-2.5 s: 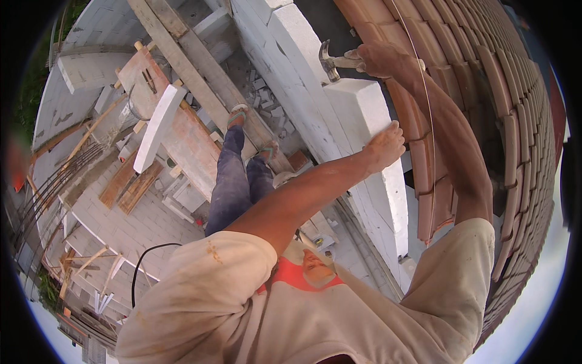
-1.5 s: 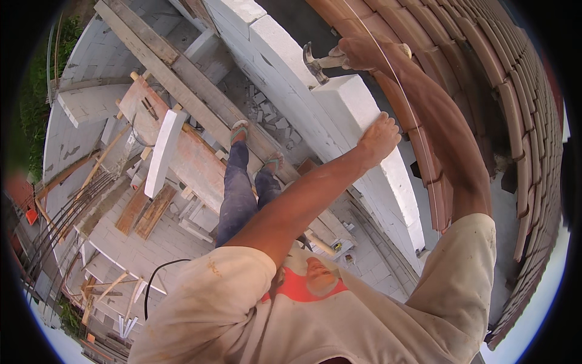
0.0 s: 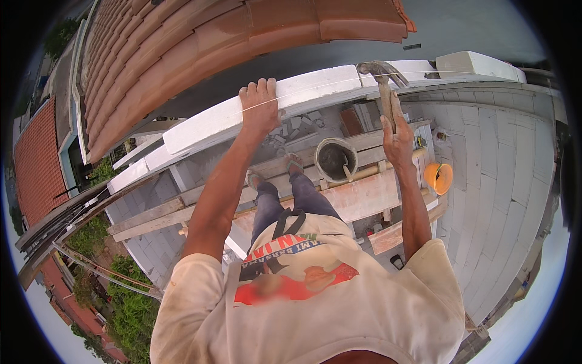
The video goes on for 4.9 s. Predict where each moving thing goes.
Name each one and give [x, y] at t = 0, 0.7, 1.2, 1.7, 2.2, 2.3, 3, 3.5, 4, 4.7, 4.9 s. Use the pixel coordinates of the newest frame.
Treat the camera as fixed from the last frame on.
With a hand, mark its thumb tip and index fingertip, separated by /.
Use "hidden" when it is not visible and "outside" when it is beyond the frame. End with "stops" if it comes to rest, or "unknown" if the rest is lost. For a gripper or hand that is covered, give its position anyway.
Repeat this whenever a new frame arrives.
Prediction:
claw hammer with wooden handle: [386, 96] [393, 101] [379, 106] [377, 106] [376, 101] [380, 100] [278, 130] [201, 137] [202, 127] hidden hidden
left hand: [281, 111]/[273, 82] [275, 107]/[275, 81] [279, 106]/[276, 85] [278, 105]/[276, 82] [277, 102]/[275, 81] [279, 105]/[276, 83] [257, 154]/[253, 141] [178, 168]/[171, 153] [164, 152]/[155, 137] [303, 169]/[295, 166] [316, 162]/[312, 159]
right hand: [384, 120]/[390, 104] [381, 119]/[387, 100] [375, 128]/[380, 106] [373, 128]/[377, 106] [371, 118]/[374, 101] [371, 124]/[376, 107] [270, 127]/[269, 128] [198, 127]/[203, 130] [274, 188]/[273, 189] [338, 173]/[341, 171] [340, 172]/[342, 169]

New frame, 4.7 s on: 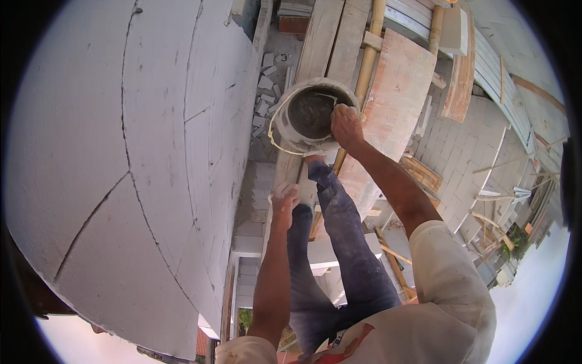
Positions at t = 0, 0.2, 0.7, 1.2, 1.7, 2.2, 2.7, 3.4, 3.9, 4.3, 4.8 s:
grey mortar bucket with yellow handle: [316, 115] [315, 114] [292, 161] [284, 352] outside outside outside [271, 317] [320, 327] [314, 324] [294, 324]
mason's trowel: [335, 105] [328, 97] [345, 153] [311, 251] outside outside outside hidden outside [144, 63] [154, 160]
left hand: [296, 186]/[290, 182] [302, 148]/[296, 144] [277, 178]/[274, 182] [206, 360]/[218, 336] outside unknown
right hand: [338, 124]/[339, 117] [340, 113]/[338, 106] [362, 177]/[363, 162] [338, 255]/[337, 234] [378, 353]/[379, 347] [354, 350]/[349, 344] outside outside [281, 13]/outside [257, 58]/[218, 25] [248, 142]/[204, 120]

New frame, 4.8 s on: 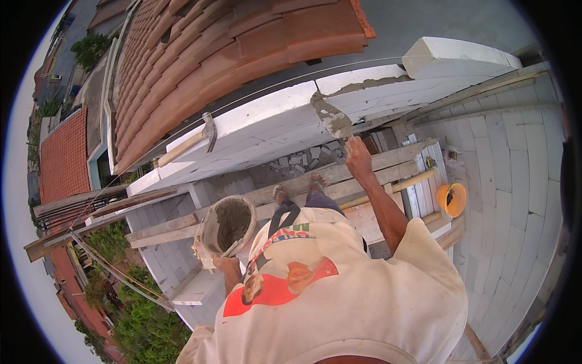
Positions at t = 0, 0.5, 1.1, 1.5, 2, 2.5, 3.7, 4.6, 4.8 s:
grey mortar bucket with yellow handle: [227, 227] [228, 220] [202, 222] [191, 220] [217, 216] [223, 233] [221, 217] [179, 223] [176, 226]
mason's trowel: [338, 125] [293, 140] [218, 197] [223, 222] [268, 156] [305, 128] [336, 81] [200, 223] [188, 209]
left hand: [211, 249]/[215, 246] [206, 241]/[211, 236] [181, 235]/[190, 241] [172, 241]/[183, 244] [197, 241]/[201, 238] [204, 251]/[209, 251] [201, 238]/[203, 237] [158, 247]/[163, 243] [157, 249]/[163, 246]
right hand: [347, 147]/[350, 135] [308, 161]/[306, 149] [237, 199]/[236, 195] [236, 224]/[239, 217] [285, 179]/[284, 180] [308, 156]/[312, 146] [347, 97]/[351, 98] [219, 220]/[217, 217] [210, 210]/[204, 206]

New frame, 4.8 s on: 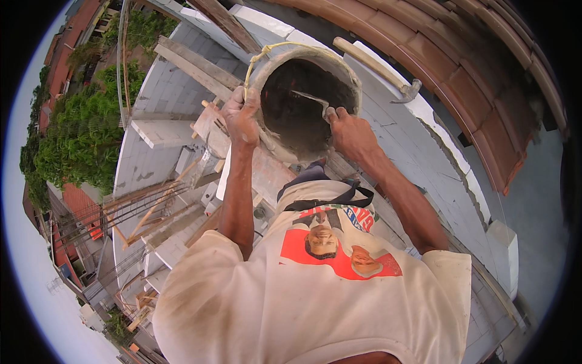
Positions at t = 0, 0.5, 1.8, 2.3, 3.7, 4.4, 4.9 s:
grey mortar bucket with yellow handle: [304, 103] [305, 97] [294, 124] [329, 140] hidden [308, 128] [316, 131]
mason's trowel: [317, 101] [300, 127] [483, 223] [422, 172] [475, 229] [475, 203] [483, 234]
left hand: [251, 91]/[258, 97] [262, 89]/[263, 103] [256, 121]/[255, 123] [292, 126]/[294, 125] unknown
right hand: [337, 130]/[334, 120] [317, 151]/[320, 150] [470, 235]/[471, 236] [418, 201]/[424, 193] [462, 241]/[462, 240] [465, 222]/[467, 219] [468, 237]/[471, 238]

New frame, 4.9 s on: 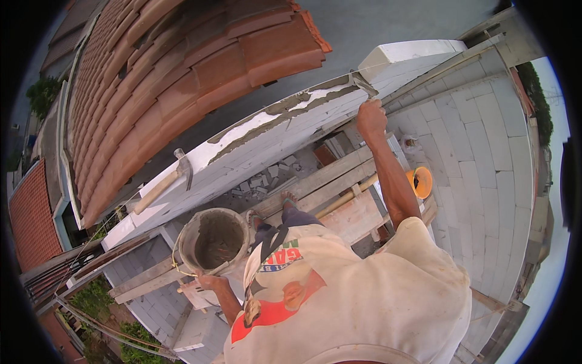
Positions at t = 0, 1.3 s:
grey mortar bucket with yellow handle: [214, 241] [202, 249]
mason's trowel: [366, 88] [207, 225]
left hand: [196, 267]/[200, 265] [182, 270]/[192, 273]
right hand: [364, 110]/[368, 105] [234, 225]/[227, 221]

